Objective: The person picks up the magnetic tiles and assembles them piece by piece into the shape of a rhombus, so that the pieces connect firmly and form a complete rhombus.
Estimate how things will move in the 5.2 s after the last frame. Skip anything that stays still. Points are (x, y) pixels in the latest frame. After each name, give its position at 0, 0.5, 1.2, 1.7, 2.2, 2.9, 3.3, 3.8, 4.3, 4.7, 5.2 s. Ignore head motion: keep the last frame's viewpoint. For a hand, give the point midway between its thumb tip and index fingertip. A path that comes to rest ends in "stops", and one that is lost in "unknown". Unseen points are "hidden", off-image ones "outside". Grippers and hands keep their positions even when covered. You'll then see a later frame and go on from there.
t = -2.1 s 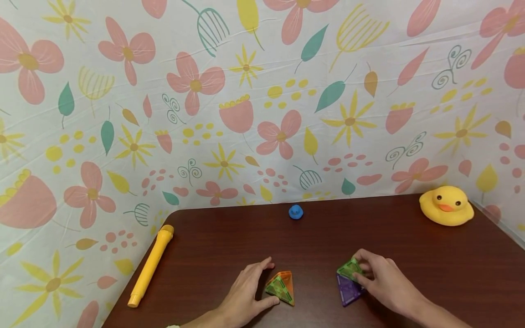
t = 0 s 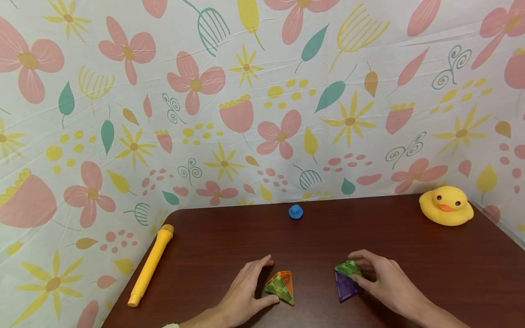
left hand: (285, 275) (289, 260) (326, 268) (347, 292) (351, 300) stops
right hand: (357, 269) (365, 266) (383, 282) (393, 293) (398, 309) (400, 327) outside (400, 326) (399, 319) (398, 321) (393, 321)

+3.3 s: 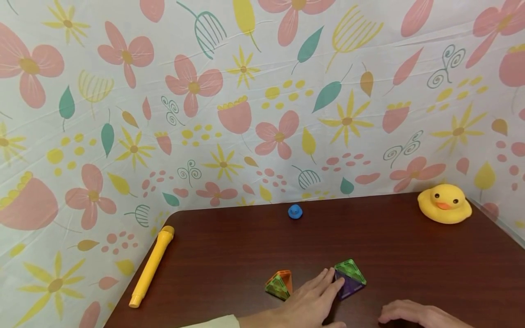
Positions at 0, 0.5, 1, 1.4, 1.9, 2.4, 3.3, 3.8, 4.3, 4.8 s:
orange triangular magnetic tile: hidden (395, 325) (389, 321) (389, 321) (389, 319) (384, 314) (368, 302) (357, 295) (353, 291) (353, 289)
right hand: (399, 326) (399, 324) (398, 317) (397, 318) (392, 319) (386, 310) (381, 303) (373, 295) (365, 292) (362, 287)

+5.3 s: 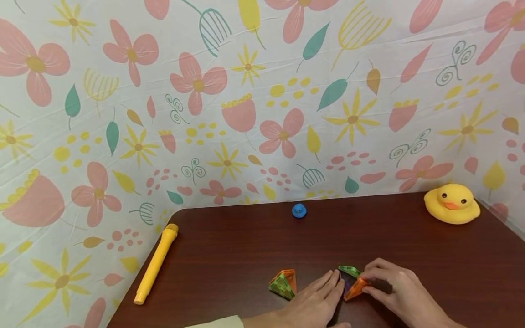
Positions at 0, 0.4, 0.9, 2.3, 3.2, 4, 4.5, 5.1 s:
right hand: (367, 286) (368, 284) (369, 283) (373, 284) (358, 284) (349, 283) stops

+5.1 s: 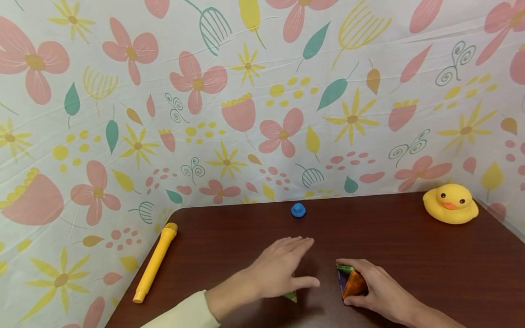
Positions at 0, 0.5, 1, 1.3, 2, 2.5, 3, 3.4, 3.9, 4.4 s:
green triangular magnetic tile: (345, 269) (345, 269) (345, 269) (345, 269) (345, 270) (344, 269) (342, 270) (335, 272) (330, 273) (326, 274)
purple triangular magnetic tile: (343, 282) (342, 283) (343, 282) (343, 283) (342, 283) (342, 283) (339, 284) (333, 285) (327, 286) (322, 286)
orange triangular magnetic tile: (354, 285) (354, 285) (355, 285) (355, 286) (354, 285) (353, 285) (351, 286) (345, 287) (338, 288) (332, 289)
green and orange magnetic tile pyramid: (291, 296) (291, 296) (284, 283) (284, 283) (284, 283) (284, 282) (291, 283) (297, 284) (303, 285) (307, 286)
left hand: (325, 260) (297, 265) (297, 278) (297, 280) (295, 280) (296, 282) (302, 283) (308, 284) (316, 285) (319, 286)
right hand: (347, 282) (347, 283) (349, 283) (352, 282) (357, 281) (357, 282) (354, 283) (348, 285) (340, 287) (335, 287)

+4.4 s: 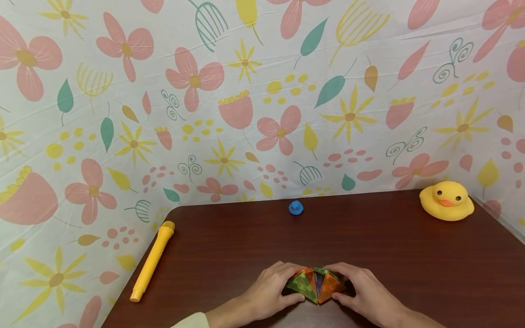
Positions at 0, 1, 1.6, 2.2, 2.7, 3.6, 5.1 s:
orange triangular magnetic tile: (330, 286) (329, 286) (329, 286) (329, 286) (329, 286) (325, 285) (318, 283)
right hand: (333, 285) (320, 286) (321, 285) (336, 286) (335, 284) (334, 282) (316, 284)

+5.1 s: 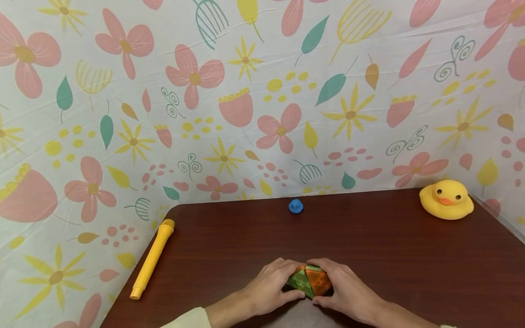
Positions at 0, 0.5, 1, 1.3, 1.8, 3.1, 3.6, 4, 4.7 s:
left hand: (316, 281) (316, 281) (316, 281) (317, 275) (315, 272) (313, 273) (314, 273) (311, 274) (303, 280)
right hand: (316, 283) (316, 284) (315, 283) (317, 278) (333, 273) (342, 273) stops

